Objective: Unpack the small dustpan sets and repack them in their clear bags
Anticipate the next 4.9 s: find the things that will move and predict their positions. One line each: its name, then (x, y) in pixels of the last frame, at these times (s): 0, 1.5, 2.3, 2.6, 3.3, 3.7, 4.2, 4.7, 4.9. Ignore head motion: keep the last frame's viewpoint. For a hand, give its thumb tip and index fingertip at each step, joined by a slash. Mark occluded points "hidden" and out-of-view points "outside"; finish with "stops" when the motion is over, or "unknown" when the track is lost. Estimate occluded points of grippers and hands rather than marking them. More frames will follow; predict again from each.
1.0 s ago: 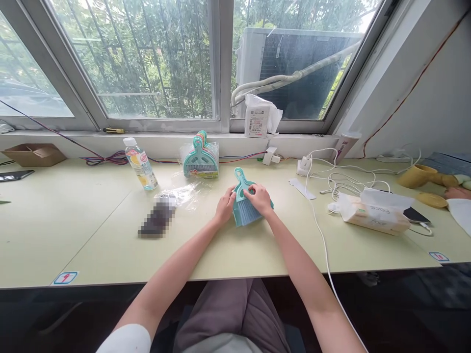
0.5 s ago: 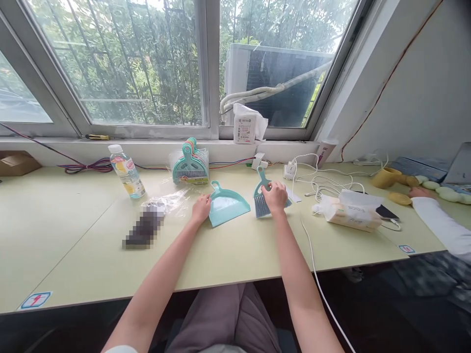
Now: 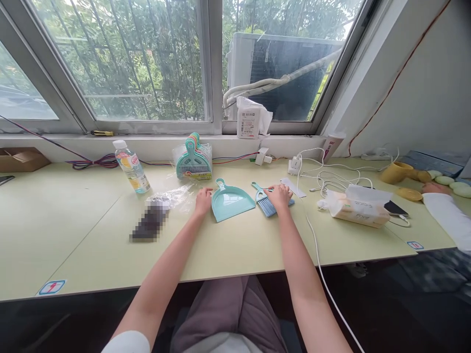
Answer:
teal dustpan: (231, 201) (247, 206) (244, 208) (238, 212) (234, 199) (229, 196) (228, 195) stops
teal hand brush with blue bristles: (267, 200) (248, 205) (245, 207) (239, 213) (233, 201) (229, 198) (228, 197) stops
colorful paper label: (293, 187) (293, 187) (293, 187) (293, 187) (273, 186) (270, 188) (264, 192) (222, 199) (225, 202)
left hand: (207, 192)/(213, 191) (222, 200)/(229, 199) (223, 199)/(228, 197) (231, 200)/(224, 190) (224, 193)/(220, 187) (221, 195)/(220, 190) (220, 191)/(222, 190) (217, 184)/(225, 187) (223, 193)/(224, 191)
right hand: (267, 190)/(269, 190) (238, 200)/(240, 200) (237, 201)/(238, 200) (243, 190)/(243, 192) (273, 191)/(274, 187) (271, 195)/(275, 186) (266, 198)/(267, 186) (236, 198)/(222, 197) (243, 201)/(226, 199)

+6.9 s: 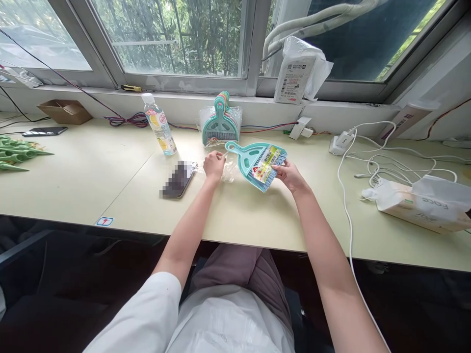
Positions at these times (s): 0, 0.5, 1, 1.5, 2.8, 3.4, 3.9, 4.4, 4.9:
teal dustpan: (259, 164) (257, 169) (257, 165) (256, 158) (260, 152) (261, 152) (263, 152) (273, 150) (276, 149)
teal hand brush with blue bristles: (260, 165) (257, 170) (257, 166) (257, 159) (260, 153) (261, 153) (263, 153) (273, 152) (275, 152)
clear plastic bag: (218, 165) (227, 159) (239, 149) (245, 140) (255, 141) (259, 141) (261, 141) (270, 139) (274, 140)
left hand: (223, 158)/(223, 156) (224, 156)/(224, 152) (239, 153)/(235, 145) (238, 150)/(230, 143) (257, 164)/(246, 153) (255, 161)/(241, 149) (258, 166)/(244, 148) (265, 171)/(253, 151) (264, 175)/(255, 153)
right hand: (272, 167)/(273, 158) (270, 170)/(271, 162) (265, 168)/(268, 160) (267, 163)/(270, 159) (269, 161)/(273, 157) (269, 160)/(273, 158) (272, 159)/(275, 158) (285, 154)/(280, 156) (288, 153)/(280, 156)

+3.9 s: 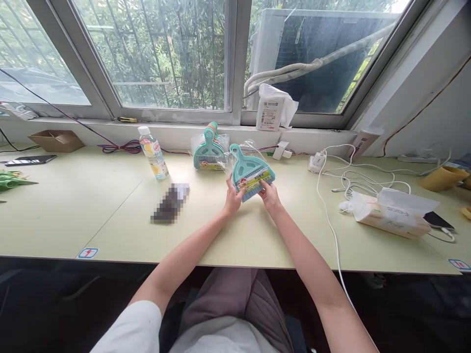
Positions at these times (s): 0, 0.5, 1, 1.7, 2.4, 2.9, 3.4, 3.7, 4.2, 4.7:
teal dustpan: (251, 174) (259, 172) (261, 171) (255, 170) (258, 174) (252, 174) (250, 174) (251, 172) (251, 172) (244, 174)
teal hand brush with blue bristles: (251, 175) (259, 173) (261, 173) (255, 172) (258, 175) (252, 175) (250, 175) (251, 174) (251, 174) (245, 175)
clear plastic bag: (247, 166) (254, 164) (258, 164) (251, 162) (255, 175) (251, 178) (250, 178) (250, 177) (251, 176) (243, 177)
left hand: (247, 186)/(234, 171) (253, 191)/(241, 173) (253, 194)/(243, 175) (250, 188)/(235, 169) (252, 189)/(250, 189) (245, 183)/(242, 178) (244, 186)/(240, 176) (244, 186)/(240, 177) (244, 186)/(240, 176) (234, 184)/(235, 179)
right hand: (259, 179)/(262, 179) (270, 175)/(267, 176) (273, 173)/(266, 176) (261, 179)/(262, 173) (263, 181)/(269, 177) (258, 183)/(262, 179) (258, 183)/(261, 177) (259, 183)/(261, 177) (259, 180)/(261, 178) (264, 186)/(263, 175)

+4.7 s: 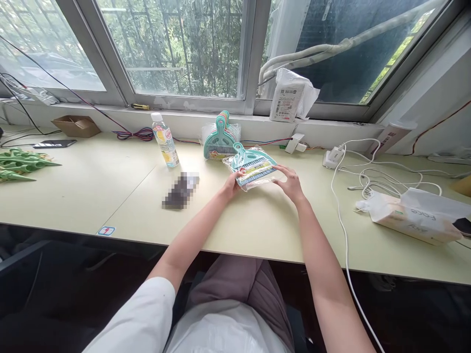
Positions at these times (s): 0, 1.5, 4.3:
teal dustpan: (255, 166) (262, 172) (315, 173)
teal hand brush with blue bristles: (255, 167) (262, 173) (315, 172)
colorful paper label: (257, 174) (262, 181) (312, 175)
clear plastic bag: (253, 169) (261, 175) (314, 173)
left hand: (243, 175)/(245, 170) (255, 185)/(255, 178) (228, 174)/(235, 171)
right hand: (274, 179)/(274, 167) (276, 175)/(279, 167) (232, 159)/(234, 157)

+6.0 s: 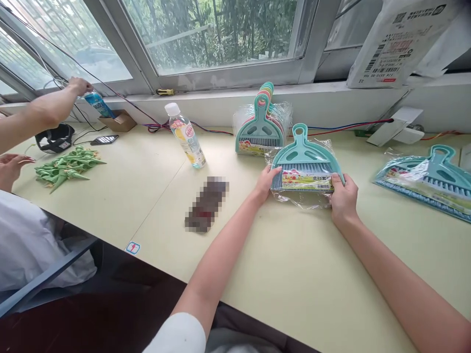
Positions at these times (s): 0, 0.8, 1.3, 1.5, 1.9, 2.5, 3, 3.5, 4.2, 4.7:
teal dustpan and brush set: (305, 165) (304, 162) (305, 161) (305, 160) (304, 160) (298, 162) (302, 171) (328, 176) (335, 173) (332, 174)
colorful paper label: (306, 179) (305, 180) (305, 178) (305, 177) (304, 177) (300, 176) (307, 187) (340, 188) (346, 183) (345, 181)
clear plastic bag: (304, 175) (302, 171) (303, 170) (303, 169) (302, 170) (297, 170) (303, 180) (330, 186) (336, 181) (332, 181)
left hand: (283, 166)/(282, 165) (283, 163)/(282, 161) (283, 163)/(282, 162) (284, 163)/(282, 161) (285, 164)/(282, 160) (279, 164)/(278, 159) (285, 179)/(288, 172) (273, 169)/(276, 166) (265, 150)/(256, 140) (261, 144)/(255, 137)
right hand: (332, 171)/(332, 180) (328, 171)/(330, 180) (328, 171)/(331, 181) (328, 170)/(331, 181) (328, 171)/(330, 179) (296, 192)/(301, 199) (317, 190)/(314, 188) (345, 187)/(352, 185) (349, 186)/(358, 182) (350, 188)/(358, 183)

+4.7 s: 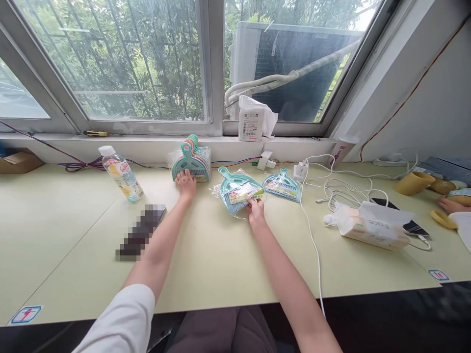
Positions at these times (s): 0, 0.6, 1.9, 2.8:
teal dustpan and brush set: (239, 190) (227, 197) (228, 194) (229, 208)
colorful paper label: (245, 193) (234, 199) (239, 198) (282, 216)
clear plastic bag: (237, 194) (223, 200) (181, 208) (181, 208)
left hand: (195, 177)/(190, 173) (210, 192)/(214, 189) (209, 195)/(213, 191) (216, 203)/(220, 205)
right hand: (248, 197)/(252, 193) (237, 197)/(241, 194) (241, 196)/(243, 193) (281, 190)/(265, 192)

